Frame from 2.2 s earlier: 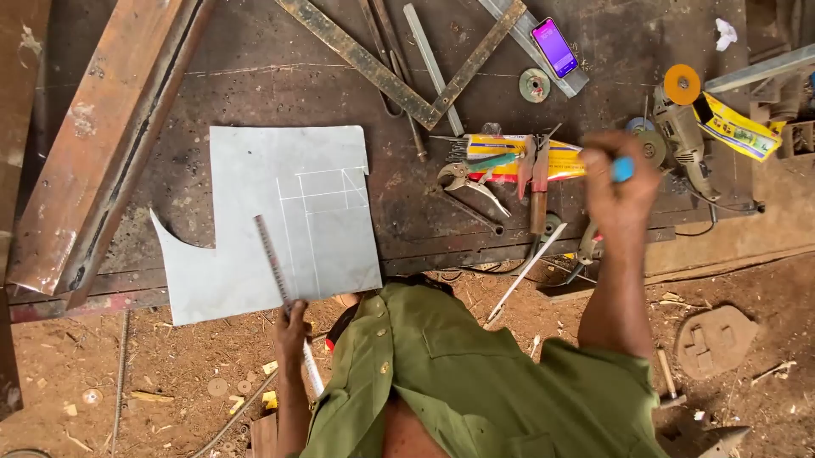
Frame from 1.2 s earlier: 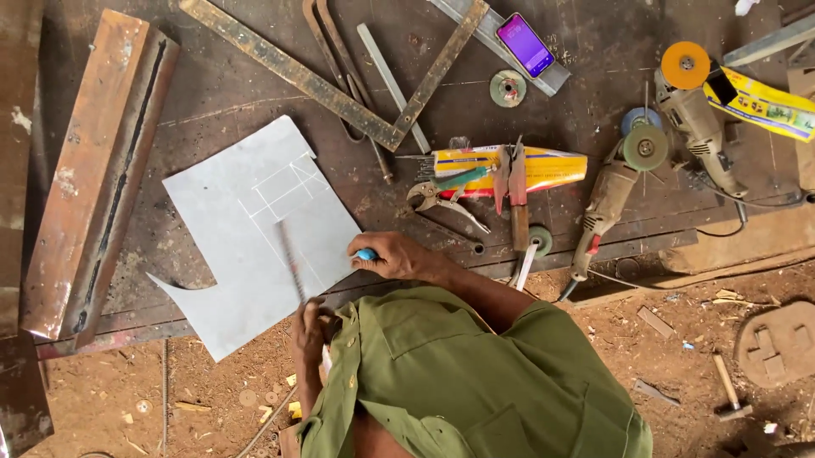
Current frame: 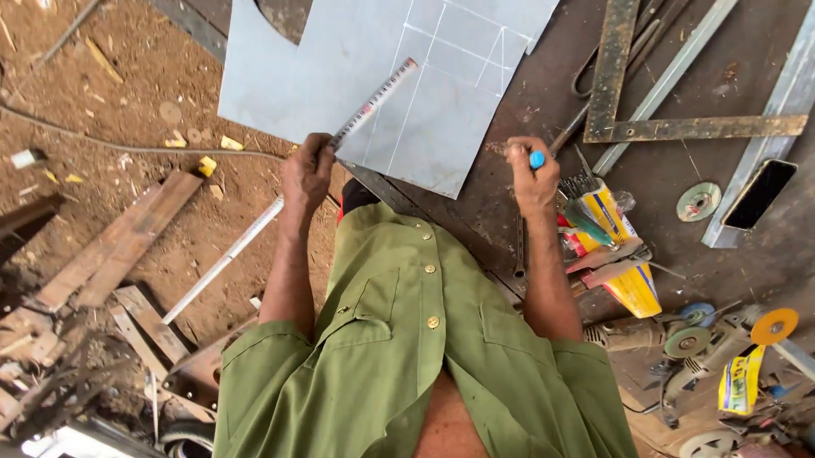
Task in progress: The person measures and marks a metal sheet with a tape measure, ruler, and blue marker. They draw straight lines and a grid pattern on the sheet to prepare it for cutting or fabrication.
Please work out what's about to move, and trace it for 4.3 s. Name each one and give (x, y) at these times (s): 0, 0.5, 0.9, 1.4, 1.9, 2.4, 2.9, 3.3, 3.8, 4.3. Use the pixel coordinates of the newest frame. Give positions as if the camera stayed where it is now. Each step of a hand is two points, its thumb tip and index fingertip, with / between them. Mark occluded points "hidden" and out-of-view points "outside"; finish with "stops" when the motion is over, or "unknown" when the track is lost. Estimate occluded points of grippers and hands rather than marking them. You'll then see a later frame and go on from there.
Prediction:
white measuring tape: (306, 172) (209, 133) (212, 155) (247, 199) (246, 200) (226, 86) (223, 19) outside outside outside
blue marker: (536, 159) (549, 80) (542, 79) (525, 129) (517, 150) (491, 103) (464, 72) (461, 79) (467, 77) (479, 67)
left hand: (326, 146)/(333, 143) (228, 114)/(215, 112) (243, 147)/(221, 140) (324, 138)/(321, 138) (325, 146)/(329, 144) (342, 67)/(342, 72) (348, 40)/(372, 22) (379, 18)/(376, 18) (390, 17)/(377, 17) (389, 20)/(376, 16)
right hand: (515, 142)/(509, 144) (543, 58)/(530, 61) (543, 56)/(522, 58) (518, 122)/(512, 113) (512, 145)/(507, 132) (478, 104)/(483, 97) (454, 70)/(456, 66) (451, 77)/(454, 72) (458, 78)/(462, 69) (465, 63)/(472, 62)

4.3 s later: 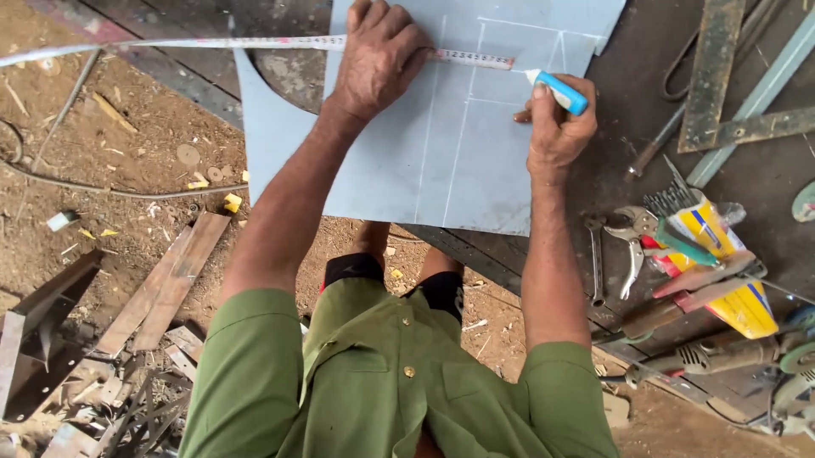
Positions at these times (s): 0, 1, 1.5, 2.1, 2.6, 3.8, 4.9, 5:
white measuring tape: (267, 42) (286, 35) (252, 56) (255, 119) (280, 120) (264, 136) (131, 31) (131, 31)
blue marker: (558, 90) (544, 110) (509, 194) (515, 191) (531, 159) (735, 153) (452, 295) (447, 285)
rusty steel L-square: (707, 95) (707, 95) (707, 95) (707, 95) (707, 95) (707, 95) (466, 203) (461, 197)
left hand: (434, 46)/(418, 44) (431, 40)/(420, 40) (426, 52)/(417, 58) (419, 111)/(410, 113) (429, 117)/(411, 115) (421, 131)/(412, 132) unknown
right hand: (540, 88)/(547, 84) (527, 104)/(533, 104) (495, 190)/(503, 186) (501, 188)/(509, 182) (516, 155)/(522, 154) (737, 146)/(728, 137) (440, 285)/(468, 285) (432, 276)/(463, 274)

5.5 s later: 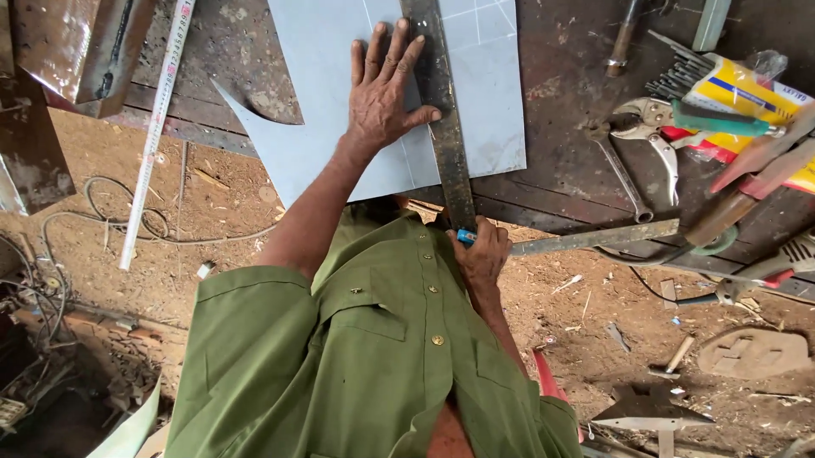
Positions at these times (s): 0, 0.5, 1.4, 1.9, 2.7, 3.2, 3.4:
grey metal sheet: (395, 89) (395, 89) (395, 89) (395, 89) (395, 89) (395, 89) (376, 92)
blue marker: (466, 237) (465, 238) (481, 28) (465, 27) (463, 110) (475, 238) (483, 247)
rusty steel L-square: (451, 159) (451, 168) (452, 157) (454, 158) (459, 164) (469, 150) (479, 149)
left hand: (445, 117)/(420, 42) (444, 117)/(419, 42) (445, 119)/(420, 42) (448, 117)/(422, 41) (452, 114)/(423, 41) (370, 205)/(371, 166) (349, 187)/(359, 164)
right hand: (449, 231)/(478, 220) (448, 232)/(477, 219) (472, 35)/(478, 21) (453, 35)/(459, 19) (455, 111)/(462, 103) (450, 238)/(486, 222) (446, 248)/(480, 234)

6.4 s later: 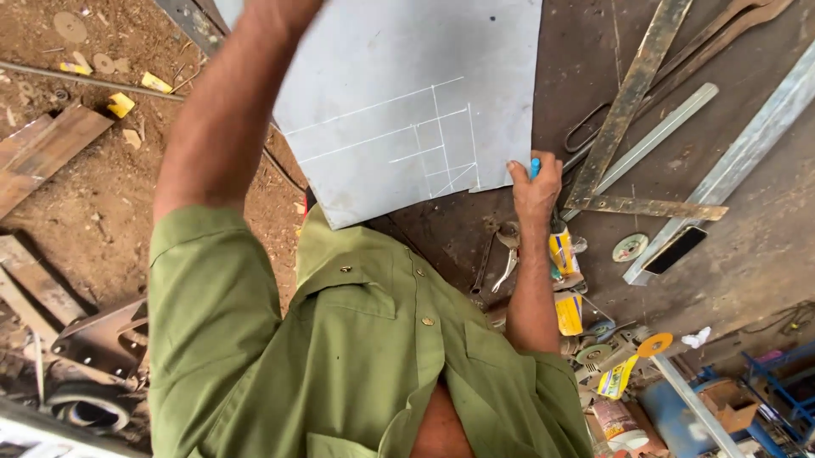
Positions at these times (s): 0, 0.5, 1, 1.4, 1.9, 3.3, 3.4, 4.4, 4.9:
grey metal sheet: (407, 95) (404, 128) (396, 188) stops
white measuring tape: hidden (203, 173) (204, 154) (215, 144) (209, 139) (226, 135) (229, 133) (236, 207) (233, 212)
blue marker: (535, 167) (507, 186) (530, 190) (465, 175) (396, 135) (426, 224) (432, 230) (457, 234) (428, 222)
right hand: (510, 167)/(531, 157) (492, 184)/(509, 177) (529, 183)/(517, 171) (454, 176)/(454, 166) (384, 137)/(391, 131) (416, 224)/(422, 220) (420, 230)/(427, 226) (446, 235)/(453, 229) (416, 222)/(422, 215)

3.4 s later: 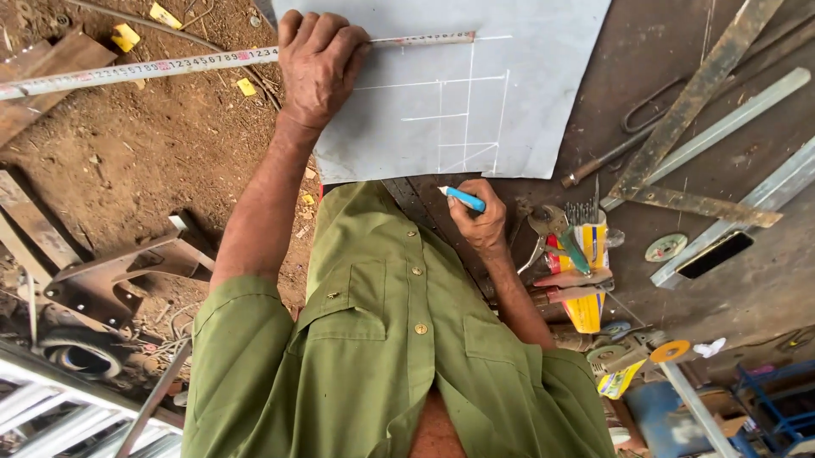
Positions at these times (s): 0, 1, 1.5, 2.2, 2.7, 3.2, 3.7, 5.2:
white measuring tape: (242, 57) (249, 159) (241, 163) (226, 165) (226, 166) (207, 172) hidden hidden
blue marker: (465, 198) (496, 206) (466, 187) (430, 160) (428, 160) (604, 228) (646, 161) (327, 214)
rusty steel L-square: (669, 130) (669, 130) (669, 130) (669, 130) (669, 130) (669, 130) (670, 112) (334, 126)
left hand: (371, 36)/(362, 34) (379, 138)/(372, 135) (381, 138)/(372, 134) (375, 136)/(370, 133) (373, 137)/(371, 135) (336, 122)/(328, 120) (317, 7)/(304, 3) (337, 76)/outside
right hand: (452, 197)/(460, 194) (484, 205)/(492, 199) (452, 185)/(460, 179) (420, 160)/(425, 153) (417, 159)/(423, 151) (586, 216)/(588, 210) (624, 152)/(667, 148) (310, 208)/(348, 205)

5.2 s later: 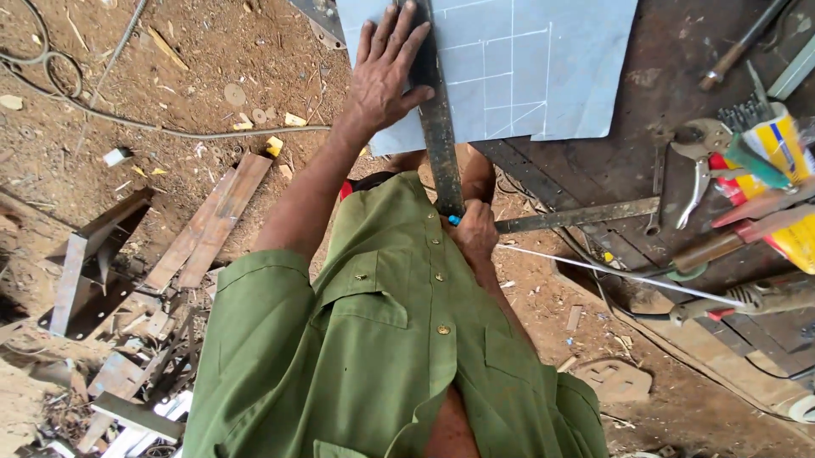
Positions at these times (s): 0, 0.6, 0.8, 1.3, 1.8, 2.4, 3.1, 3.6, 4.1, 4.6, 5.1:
blue marker: (453, 220) (446, 215) (447, 215) (444, 215) (447, 216) (449, 216) (447, 216) (459, 216) (488, 50) (450, 35) (482, 213)
right hand: (437, 217)/(469, 208) (432, 212)/(460, 204) (431, 208)/(461, 205) (430, 208)/(460, 204) (433, 208)/(463, 203) (434, 208)/(465, 205) (433, 208)/(465, 204) (444, 214)/(466, 202) (479, 58)/(486, 51) (445, 37)/(452, 35) (474, 209)/(480, 199)

